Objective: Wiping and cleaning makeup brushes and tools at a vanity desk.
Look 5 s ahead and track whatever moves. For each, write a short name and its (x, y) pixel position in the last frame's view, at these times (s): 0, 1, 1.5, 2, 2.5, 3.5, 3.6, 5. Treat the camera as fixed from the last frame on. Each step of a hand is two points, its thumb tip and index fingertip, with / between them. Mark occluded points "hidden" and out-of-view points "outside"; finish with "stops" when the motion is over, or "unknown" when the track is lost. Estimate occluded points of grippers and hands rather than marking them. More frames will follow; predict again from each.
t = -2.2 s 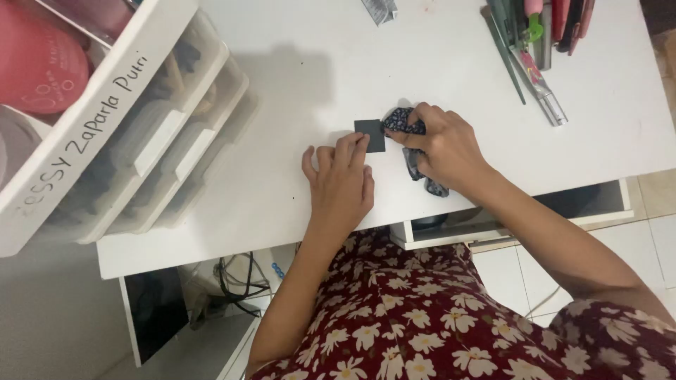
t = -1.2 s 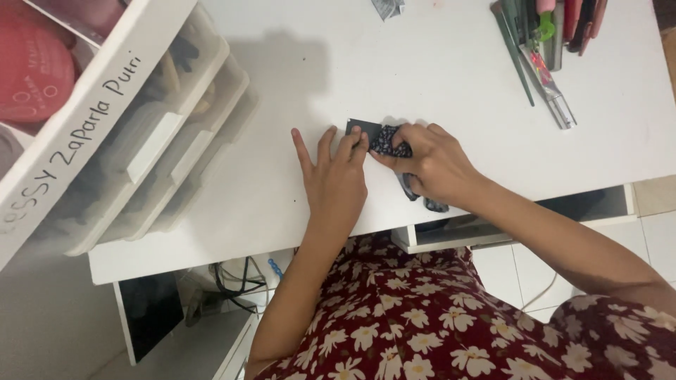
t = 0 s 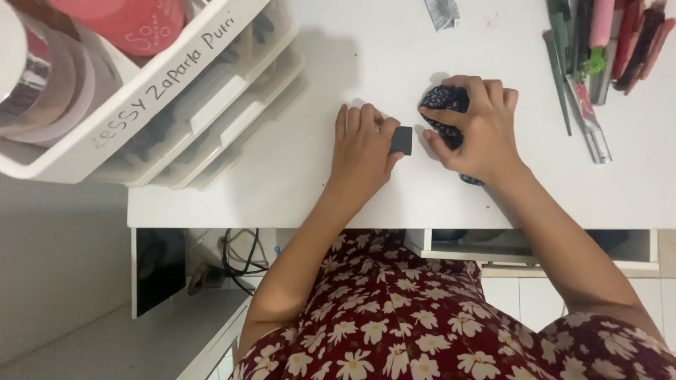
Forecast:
small black square case: (398, 140) (128, 132) outside outside hidden hidden hidden hidden
dark floral cloth: (447, 116) (427, 132) (427, 132) (427, 132) (427, 132) (427, 132) (427, 132) (548, 92)
small silver sachet: (441, 13) (441, 13) (441, 13) (441, 13) (441, 13) (441, 13) (441, 13) outside
left hand: (397, 157)/(392, 129) (163, 156)/(99, 134) (110, 128)/outside (74, 119)/outside (74, 121)/outside (97, 139)/outside (125, 153)/outside (464, 54)/(469, 5)
right hand: (430, 134)/(427, 111) (173, 136)/(128, 133) (24, 61)/outside outside (21, 61)/outside (25, 56)/outside (72, 109)/outside (465, 105)/(492, 52)

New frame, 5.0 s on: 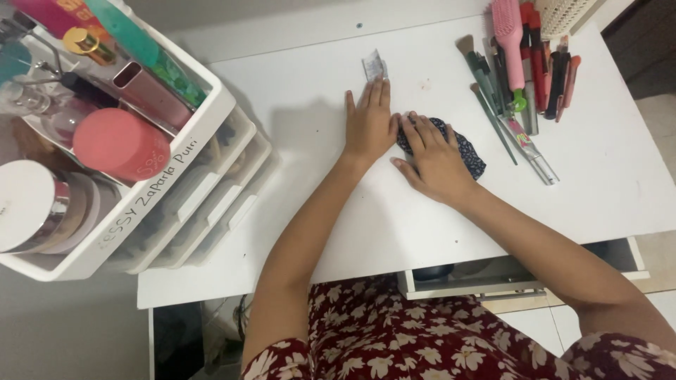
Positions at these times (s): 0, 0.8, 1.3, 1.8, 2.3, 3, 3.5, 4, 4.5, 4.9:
dark floral cloth: (449, 146) (443, 118) (349, 145) (230, 211) outside (86, 248) (108, 233) (327, 152) (475, 170) (513, 181)
small silver sachet: (375, 69) (386, 106) (319, 125) (243, 187) (35, 208) (65, 193) (70, 184) (74, 175) stops
left hand: (392, 118)/(384, 83) (380, 99)/(376, 103) (322, 125)/(320, 126) (239, 198)/(232, 192) outside outside/(1, 176) (20, 190)/outside (332, 225)/(318, 167) (462, 185)/(463, 122) (521, 167)/(529, 100)
right hand: (396, 161)/(407, 117) (386, 119)/(397, 106) (330, 134)/(332, 124) (257, 177)/(243, 174) (38, 236)/(13, 241) (42, 236)/(65, 228) (97, 243)/(71, 231) (278, 177)/(252, 145) (456, 134)/(461, 115) (514, 124)/(536, 87)

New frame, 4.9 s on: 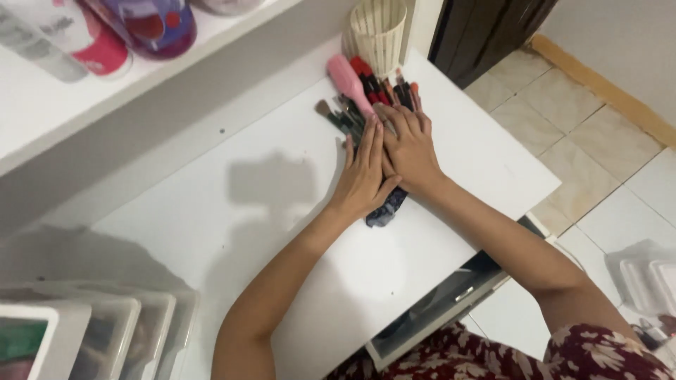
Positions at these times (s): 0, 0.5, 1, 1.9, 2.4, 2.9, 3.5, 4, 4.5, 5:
dark floral cloth: (387, 206) (361, 184) (361, 184) (361, 184) (361, 184) (299, 282) (357, 218) (352, 251) (350, 239) (354, 218)
cream perforated plastic cup: (378, 34) (374, 43) (336, 63) (270, 125) (229, 148) (211, 213) (196, 232) (183, 249) (183, 249) (226, 229)
bunch of makeup brushes and tools: (372, 103) (372, 103) (374, 142) (329, 180) (299, 212) (248, 237) stops
left hand: (404, 176)/(378, 126) (379, 83)/(340, 44) (353, 87)/(312, 63) (298, 147)/(277, 133) (267, 167)/(256, 153) (250, 228)/(188, 223) (244, 255)/(171, 251) (277, 250)/(275, 219) (309, 262)/(296, 242) (262, 237)/(204, 223)
right hand: (378, 149)/(375, 116) (367, 77)/(392, 51) (341, 104)/(350, 75) (314, 147)/(317, 122) (314, 158)/(309, 138) (320, 303)/(292, 247) (376, 211)/(361, 198) (362, 241)/(363, 221) (353, 233)/(354, 214) (365, 203)/(366, 184)

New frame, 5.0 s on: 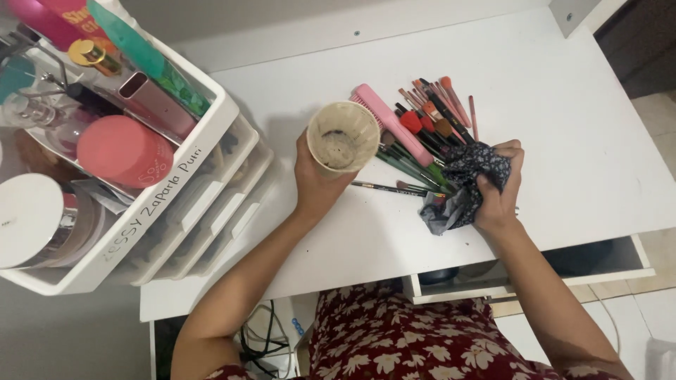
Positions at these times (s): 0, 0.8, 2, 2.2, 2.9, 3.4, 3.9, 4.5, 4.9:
dark floral cloth: (466, 185) (361, 181) (377, 212) (379, 216) (444, 180) (372, 219) (371, 223) (384, 233) (390, 226)
cream perforated plastic cup: (342, 138) (360, 170) (356, 183) (351, 180) (352, 176) (348, 177) (356, 182) (359, 181) (361, 179)
left hand: (361, 163)/(319, 125) (371, 186)/(336, 140) (365, 205)/(355, 149) (360, 197)/(346, 147) (363, 191)/(334, 138) (365, 195)/(337, 142) (366, 203)/(347, 149) (368, 206)/(350, 147) (370, 199)/(350, 142)
right hand: (478, 177)/(489, 159) (377, 186)/(368, 172) (354, 194)/(351, 187) (344, 194)/(343, 190) (458, 145)/(438, 146) (386, 196)/(366, 159) (373, 193)/(368, 180) (352, 203)/(347, 187) (348, 196)/(345, 185)

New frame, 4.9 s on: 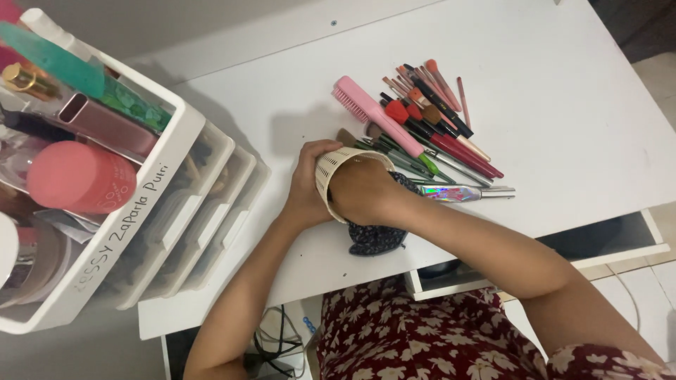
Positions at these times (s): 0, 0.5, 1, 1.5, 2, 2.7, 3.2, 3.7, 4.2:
cream perforated plastic cup: (348, 183) (346, 181) (342, 179) (346, 178) (356, 181) (349, 181) (344, 175) (338, 173) (336, 176)
right hand: (339, 198)/(335, 187) (336, 201)/(334, 191) (338, 200)/(337, 190) (344, 196)/(343, 187) (355, 200)/(348, 187) (338, 206)/(339, 188) (332, 197)/(325, 176) (328, 196)/(326, 165) (334, 196)/(334, 166)

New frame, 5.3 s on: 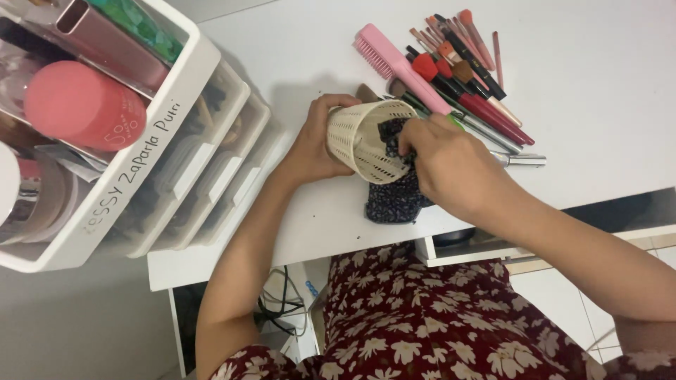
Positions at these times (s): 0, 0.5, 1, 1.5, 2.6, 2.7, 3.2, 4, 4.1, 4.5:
dark floral cloth: (395, 190) (397, 201) (395, 209) (391, 212) (388, 195) (396, 184) (393, 200) (389, 201) (392, 201) (386, 203)
cream perforated plastic cup: (372, 139) (369, 148) (368, 154) (368, 159) (362, 148) (368, 144) (368, 141) (355, 131) (359, 128) (363, 139)
left hand: (363, 172)/(350, 102) (369, 183)/(351, 98) (376, 173)/(362, 113) (378, 169)/(363, 117) (370, 166)/(349, 106) (374, 169)/(353, 105) (377, 166)/(365, 101) (367, 163)/(344, 95) (367, 160)/(346, 95) (371, 168)/(357, 101)
right hand: (422, 153)/(412, 145) (383, 162)/(363, 140) (365, 176)/(351, 157) (359, 177)/(346, 155) (412, 174)/(401, 149) (422, 167)/(402, 134) (370, 156)/(364, 130) (354, 155)/(344, 139) (360, 148)/(348, 131) (355, 162)/(349, 144)

